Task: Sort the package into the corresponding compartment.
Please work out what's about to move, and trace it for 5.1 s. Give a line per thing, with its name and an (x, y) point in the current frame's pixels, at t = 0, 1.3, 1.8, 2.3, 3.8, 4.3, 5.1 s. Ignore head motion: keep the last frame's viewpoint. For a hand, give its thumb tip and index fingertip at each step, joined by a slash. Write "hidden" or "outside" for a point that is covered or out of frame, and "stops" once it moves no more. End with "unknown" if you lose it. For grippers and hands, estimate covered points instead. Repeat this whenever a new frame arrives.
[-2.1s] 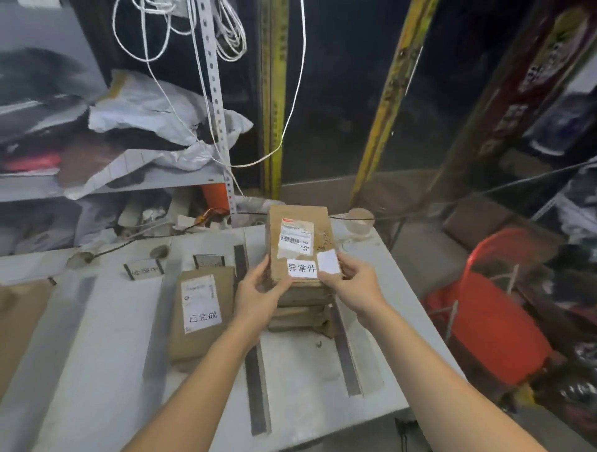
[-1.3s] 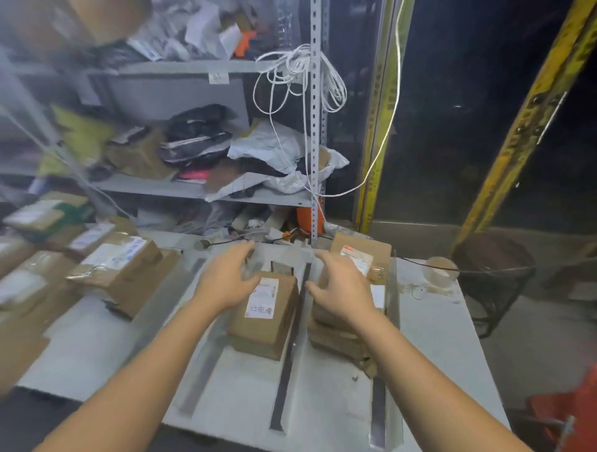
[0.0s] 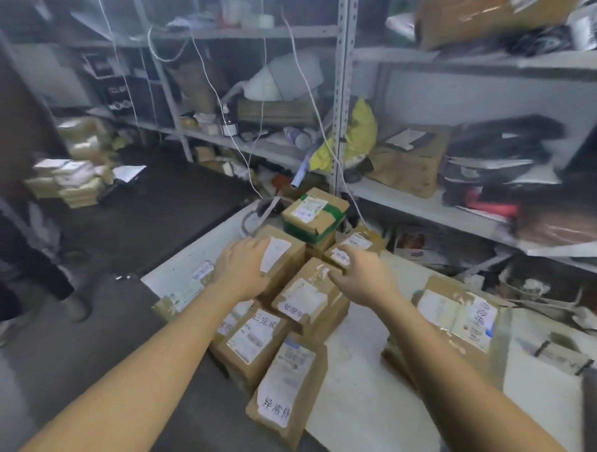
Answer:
cardboard box with green tape labeled 已完成: (315, 216) (320, 199) (401, 227) outside outside stops
left hand: (271, 268)/(272, 234) (295, 202)/(296, 189) (369, 233)/(366, 209) outside/(591, 336) outside (456, 388)/(441, 337) (226, 255)/(227, 238)
right hand: (330, 267)/(337, 241) (306, 209)/(328, 209) (389, 249)/(418, 246) outside outside outside/(546, 387) (287, 283)/(296, 257)

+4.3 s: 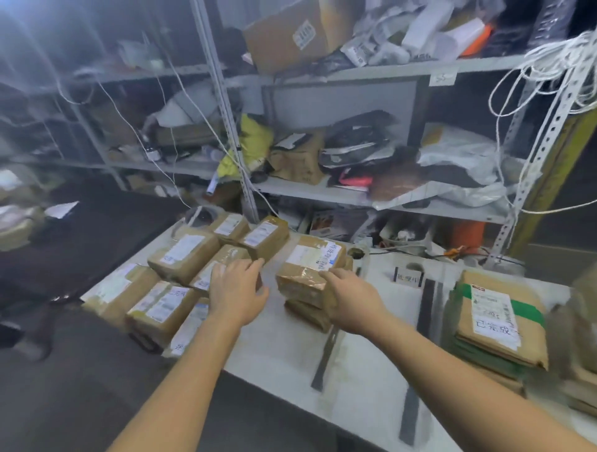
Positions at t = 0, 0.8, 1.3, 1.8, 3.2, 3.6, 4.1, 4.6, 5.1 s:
cardboard box with long white label and 处理中 sticker: (183, 254) (183, 254) (185, 250) (183, 237) (318, 242) (392, 282) (393, 291) (393, 301) (389, 305)
left hand: (267, 281)/(262, 256) (132, 244)/(134, 233) (160, 250)/(164, 244) (160, 239)/(164, 221) (286, 256)/(292, 224) (371, 285)/(369, 262) (381, 293)/(374, 272) (384, 312)/(380, 290) (367, 264)/(354, 237)
right hand: (326, 297)/(321, 269) (184, 256)/(192, 237) (177, 250)/(193, 245) (170, 236)/(188, 228) (305, 256)/(348, 234) (395, 289)/(424, 276) (401, 294)/(415, 289) (409, 310)/(414, 301) (388, 262)/(398, 246)

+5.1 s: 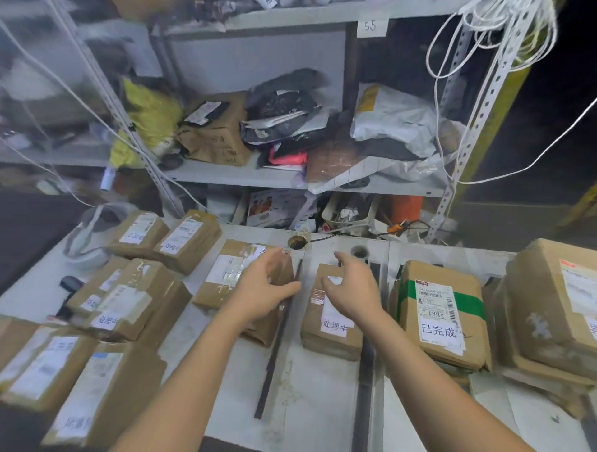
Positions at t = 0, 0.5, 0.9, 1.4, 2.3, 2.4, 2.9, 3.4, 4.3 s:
cardboard box with torn label scraps and 处理中 sticker: (129, 300) (129, 300) (129, 300) (125, 297) (135, 259) (141, 256) (168, 254) (278, 318) (341, 295)
left hand: (299, 284)/(282, 247) (96, 307)/(87, 262) (9, 322)/(3, 272) (78, 302)/(79, 277) (89, 276)/(99, 246) (91, 271)/(101, 242) (104, 271)/(117, 238) (220, 362)/(232, 318) (316, 308)/(317, 278)
right hand: (324, 274)/(335, 249) (162, 288)/(174, 258) (85, 307)/(100, 284) (113, 301)/(135, 275) (91, 283)/(106, 253) (93, 281)/(115, 250) (118, 290)/(144, 259) (244, 388)/(270, 347) (339, 311)/(355, 296)

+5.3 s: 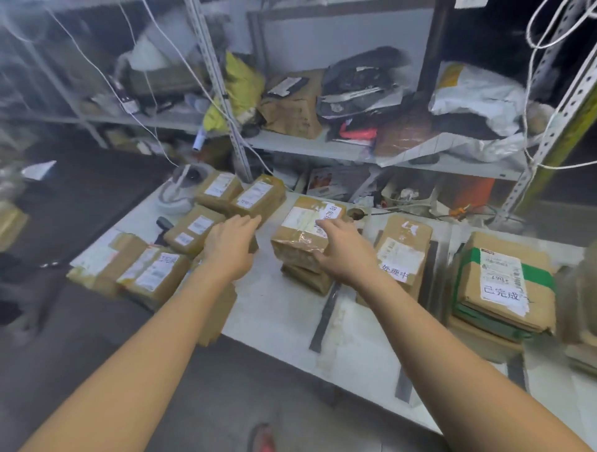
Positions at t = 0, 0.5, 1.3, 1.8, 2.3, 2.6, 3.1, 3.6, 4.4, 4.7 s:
narrow cardboard box with yellow tape labeled 处理中: (258, 197) (258, 197) (258, 197) (260, 193) (268, 198) (264, 179) (265, 148) (341, 183) (405, 227) (402, 225)
left hand: (249, 247)/(258, 209) (174, 229)/(174, 207) (219, 191)/(221, 183) (242, 194)/(247, 184) (246, 201)/(251, 189) (238, 185)/(241, 170) (231, 160)/(234, 138) (300, 203)/(305, 171) (382, 231)/(385, 208) (382, 230)/(371, 203)
right hand: (315, 245)/(318, 216) (234, 235)/(241, 210) (237, 194)/(252, 184) (242, 198)/(267, 196) (254, 204)/(265, 197) (248, 188)/(259, 176) (238, 166)/(248, 149) (314, 209)/(342, 187) (401, 234)/(419, 222) (409, 234)/(426, 225)

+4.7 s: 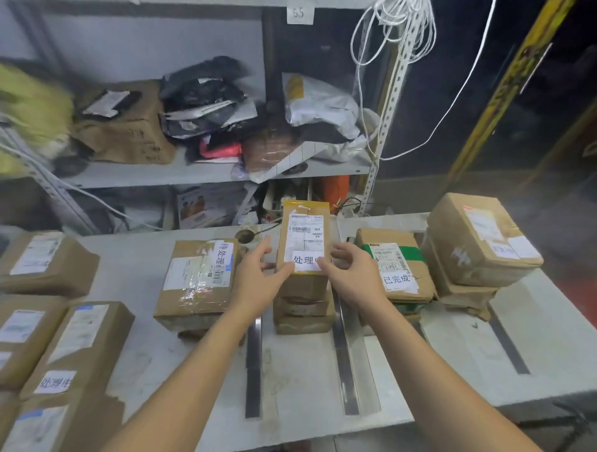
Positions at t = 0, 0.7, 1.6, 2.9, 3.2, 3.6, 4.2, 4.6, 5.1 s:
narrow cardboard box with yellow tape labeled 处理中: (304, 244) (296, 265) stops
cardboard box with blue-marked label and 处理中 sticker: (79, 349) (79, 349) (79, 349) (47, 292) (29, 245) (92, 212) (275, 219) (301, 206) (311, 216)
left hand: (292, 261)/(269, 233) (89, 386)/(63, 341) outside (13, 317)/(6, 287) outside (42, 242)/(39, 197) (249, 239)/(229, 203) (286, 223)/(277, 200) (298, 227)/(275, 207)
right hand: (320, 258)/(330, 243) (200, 357)/(191, 314) (15, 405)/(35, 361) (26, 309)/(46, 280) outside/(4, 242) (72, 263)/(61, 215) (276, 244)/(306, 208) (303, 217)/(330, 193) (323, 221)/(341, 208)

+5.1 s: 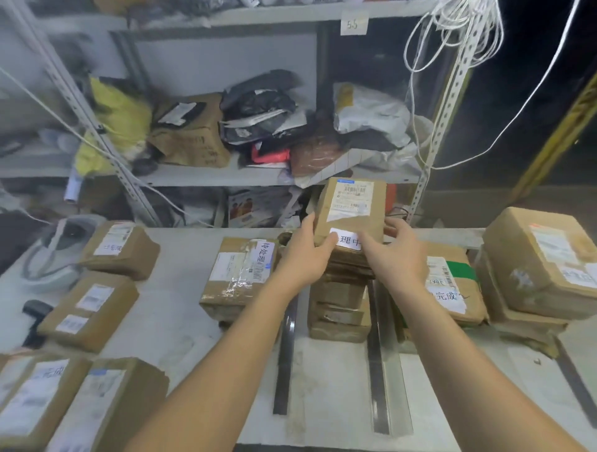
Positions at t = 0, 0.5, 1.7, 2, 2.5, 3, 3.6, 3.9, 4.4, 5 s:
small cardboard box with handwriting labeled 已完成: (119, 249) (119, 249) (119, 249) (119, 249) (121, 245) (106, 219) (113, 205) (151, 211) (365, 203) (482, 230)
left hand: (336, 231)/(315, 210) (228, 265)/(209, 227) (23, 287)/(25, 273) (52, 264)/(53, 258) (92, 247)/(94, 239) (71, 226)/(69, 210) (55, 208)/(66, 177) (87, 220)/(87, 183) (334, 200)/(318, 152) (479, 233)/(454, 203)
right hand: (362, 227)/(382, 216) (261, 270)/(261, 242) (83, 286)/(95, 271) (96, 257)/(117, 246) (108, 251)/(130, 244) (87, 228)/(116, 216) (85, 223)/(111, 211) (105, 235)/(176, 215) (381, 228)/(404, 206) (530, 243)/(526, 227)

